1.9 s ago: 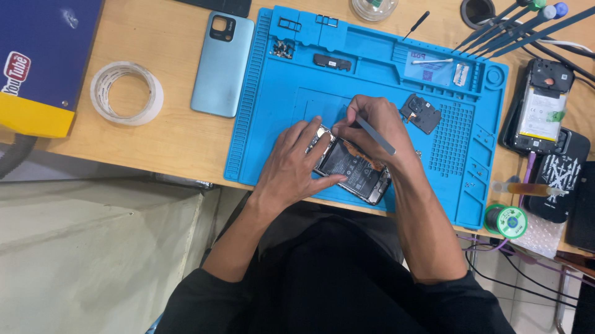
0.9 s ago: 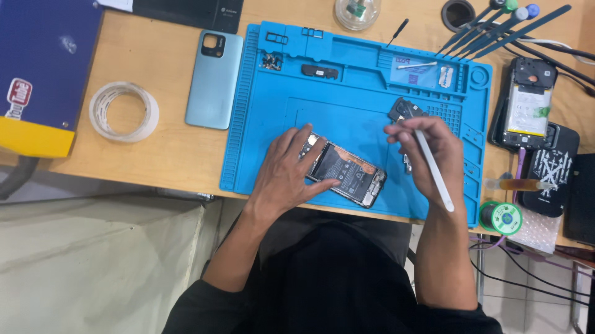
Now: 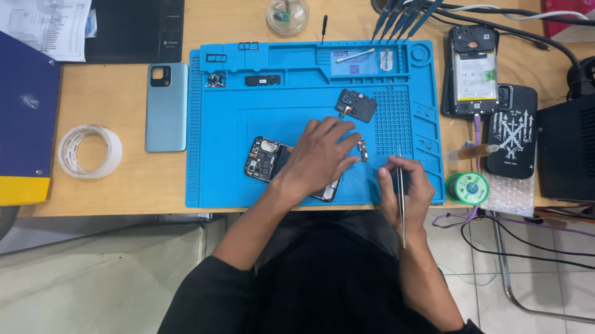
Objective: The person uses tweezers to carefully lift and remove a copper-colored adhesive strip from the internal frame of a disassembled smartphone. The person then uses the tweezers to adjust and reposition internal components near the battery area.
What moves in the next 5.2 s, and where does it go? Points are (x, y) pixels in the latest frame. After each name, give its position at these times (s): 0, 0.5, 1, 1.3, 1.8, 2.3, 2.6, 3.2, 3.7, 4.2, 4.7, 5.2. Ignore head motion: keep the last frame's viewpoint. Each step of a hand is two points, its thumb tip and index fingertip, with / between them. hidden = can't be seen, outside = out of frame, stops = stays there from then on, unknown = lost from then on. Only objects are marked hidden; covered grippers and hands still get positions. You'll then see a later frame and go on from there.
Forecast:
metal tweezers: (402, 199) (400, 199) (374, 204) (367, 204) (368, 203) (367, 202) (369, 202) (366, 200) (361, 199) (359, 202) (391, 198) (376, 198)
small circuit board: (363, 150) (339, 162) (332, 174) (329, 177) (327, 171) (330, 171) (332, 171) (335, 172) (333, 174) stops
left hand: (357, 157)/(360, 136) (349, 164)/(344, 148) (327, 187)/(331, 186) (329, 190)/(333, 190) (328, 173)/(332, 169) (327, 173)/(337, 167) (332, 176)/(341, 169) (333, 192)/(330, 179) (332, 185)/(337, 183) (324, 181)/(334, 180) stops
right hand: (382, 167)/(390, 159) (382, 164)/(386, 158) (347, 178)/(352, 172) (344, 177)/(345, 171) (346, 176)/(347, 170) (343, 178)/(345, 169) (343, 177)/(346, 169) (338, 171)/(341, 161) (339, 171)/(342, 159) (337, 172)/(338, 163) (361, 169)/(351, 161) (343, 176)/(347, 171)

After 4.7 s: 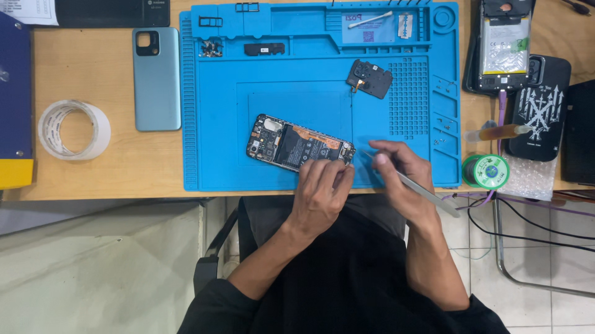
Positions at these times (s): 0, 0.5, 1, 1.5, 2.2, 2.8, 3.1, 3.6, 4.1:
metal tweezers: (413, 185) (396, 184) (390, 188) (396, 188) (391, 192) (393, 191) (399, 204) (390, 197) (392, 197)
left hand: (341, 168)/(352, 168) (340, 167)/(351, 168) (342, 167)/(351, 167) (354, 182)/(348, 162) (353, 180)/(343, 152) (350, 186)/(346, 164) (347, 186)/(343, 165) (348, 188)/(345, 166) (341, 172)/(347, 151)
right hand: (380, 154)/(370, 145) (361, 161)/(366, 156) (359, 159)/(361, 154) (366, 163)/(370, 157) (357, 164)/(359, 160) (361, 163)/(364, 160) (359, 175)/(363, 178) (357, 165)/(360, 164) (360, 164)/(362, 166)

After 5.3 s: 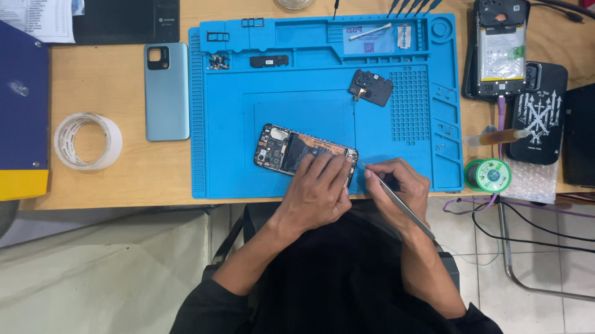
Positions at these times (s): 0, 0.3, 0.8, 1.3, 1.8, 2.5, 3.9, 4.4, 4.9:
left hand: (345, 191)/(351, 159) (343, 187)/(353, 158) (343, 188)/(352, 158) (348, 170)/(352, 146) (342, 172)/(354, 151) (340, 170)/(354, 152) (334, 173)/(351, 158) (339, 177)/(351, 160) (340, 176)/(350, 161)

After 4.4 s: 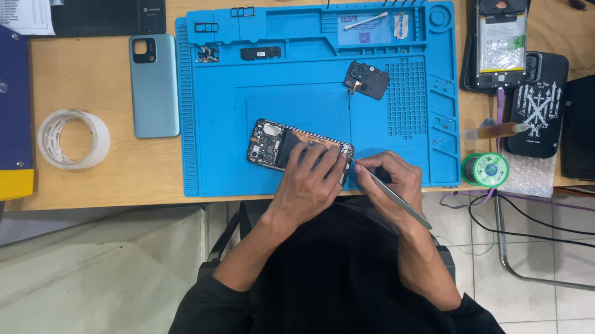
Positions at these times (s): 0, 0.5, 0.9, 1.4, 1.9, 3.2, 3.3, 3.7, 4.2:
metal tweezers: (391, 194) (391, 194) (404, 190) (402, 189) (399, 189) (400, 184) stops
left hand: (334, 174)/(346, 157) (335, 173)/(345, 157) (340, 177)/(344, 159) (338, 174)/(344, 157) (337, 173)/(348, 152) (334, 172)/(346, 144) (335, 174)/(346, 144) (336, 175)/(346, 151) (336, 174)/(348, 153)
right hand: (356, 162)/(357, 164) (354, 161)/(356, 165) (365, 161)/(365, 162) (366, 155)/(367, 155) (363, 159)/(365, 157) (363, 154)/(361, 154) stops

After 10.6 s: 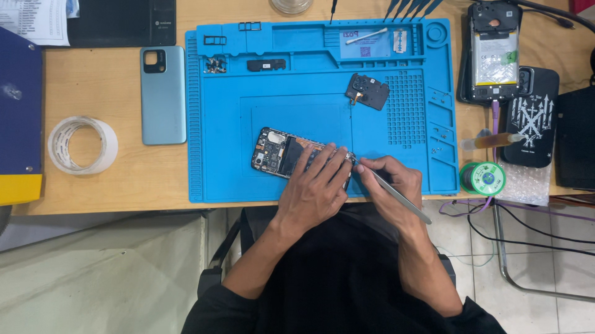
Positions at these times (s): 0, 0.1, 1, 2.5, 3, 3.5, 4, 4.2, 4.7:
metal tweezers: (393, 191) (393, 191) (393, 193) (400, 187) (397, 181) (415, 186) (410, 177) stops
right hand: (358, 164)/(361, 162) (359, 164)/(360, 163) (361, 165)/(362, 165) (363, 165)/(366, 162) (362, 161)/(367, 162) (375, 157)/(373, 160) (364, 157)/(365, 161) stops

